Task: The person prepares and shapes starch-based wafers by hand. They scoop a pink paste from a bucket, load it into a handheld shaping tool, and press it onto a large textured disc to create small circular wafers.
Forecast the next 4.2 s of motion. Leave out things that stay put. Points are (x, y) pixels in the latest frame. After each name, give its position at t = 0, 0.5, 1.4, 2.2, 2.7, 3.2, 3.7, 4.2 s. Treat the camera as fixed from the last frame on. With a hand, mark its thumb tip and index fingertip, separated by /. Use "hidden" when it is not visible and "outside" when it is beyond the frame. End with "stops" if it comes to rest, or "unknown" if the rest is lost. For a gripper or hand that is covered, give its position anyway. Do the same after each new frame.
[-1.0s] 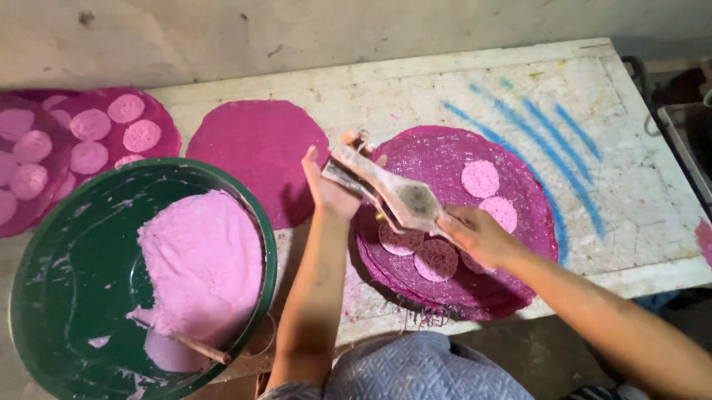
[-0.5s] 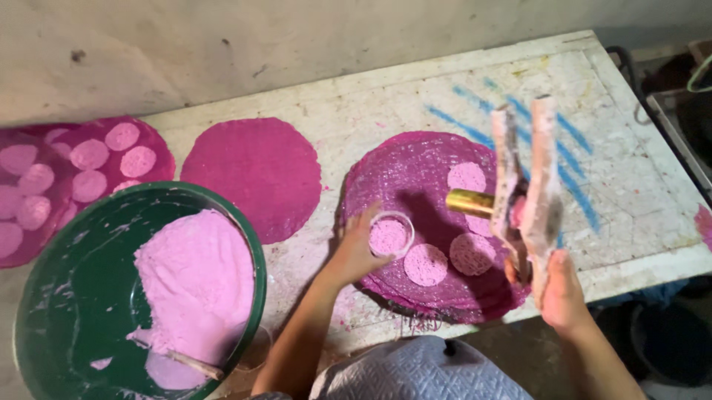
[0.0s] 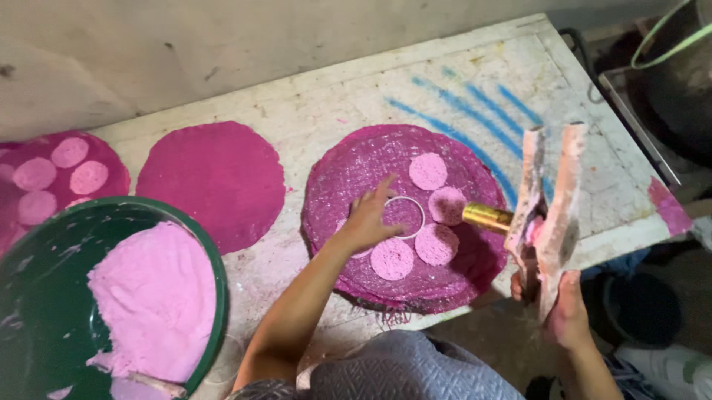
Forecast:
handheld dough press with brass nozzle: (543, 226) (426, 211) (403, 193) (388, 332) outside (137, 344) outside (131, 289)
white plastic ring mold: (403, 217) (405, 222) (411, 234) stops
wooden-handled paste spatula: (147, 383) (147, 383) (147, 383) (147, 383) (147, 383) (147, 383) (149, 370) (176, 281)
left hand: (408, 232)/(393, 171) (342, 158)/(360, 176) (328, 154)/(336, 167) (406, 341)/(430, 310) outside (145, 386)/(164, 350) (57, 319)/(55, 312) (150, 297)/(115, 262)
right hand: (579, 272)/(522, 269) (466, 206)/(471, 245) (430, 197)/(443, 212) (457, 366)/(457, 285) outside (206, 222)/(152, 204) (213, 356)/(229, 333) (240, 257)/(244, 255)

